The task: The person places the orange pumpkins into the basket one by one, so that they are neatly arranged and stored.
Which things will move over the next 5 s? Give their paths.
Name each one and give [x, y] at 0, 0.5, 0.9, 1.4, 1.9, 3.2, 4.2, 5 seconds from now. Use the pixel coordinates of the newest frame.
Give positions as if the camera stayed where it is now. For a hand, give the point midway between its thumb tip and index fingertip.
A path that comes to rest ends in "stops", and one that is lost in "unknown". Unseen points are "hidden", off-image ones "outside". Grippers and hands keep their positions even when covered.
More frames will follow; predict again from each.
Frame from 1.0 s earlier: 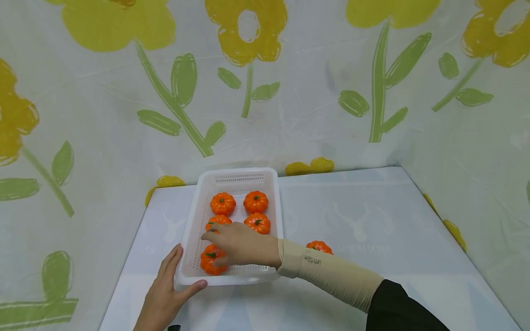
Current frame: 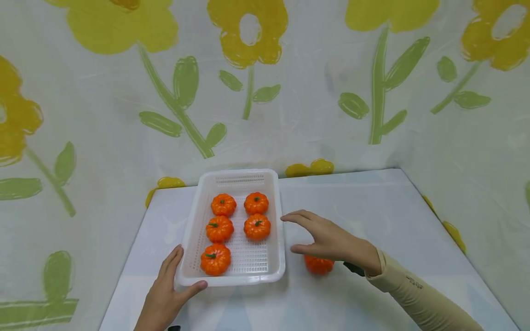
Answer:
small orange pumpkin: [319, 261] [319, 261] [317, 257] [314, 253] [306, 242] [282, 227] [259, 233] [257, 253]
right hand: [284, 237] [315, 254] [314, 260] [311, 254] [304, 244] [279, 229] [256, 238] [251, 255]

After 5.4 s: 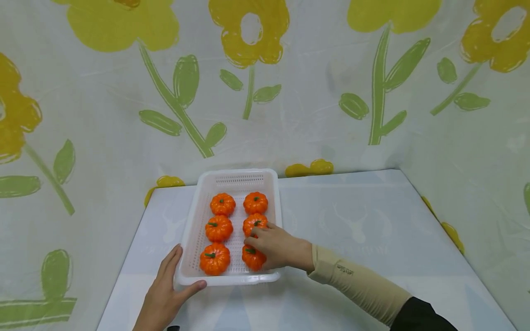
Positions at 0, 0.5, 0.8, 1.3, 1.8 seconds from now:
right hand: [249, 258] [248, 260] [249, 259] [259, 215] [344, 193]

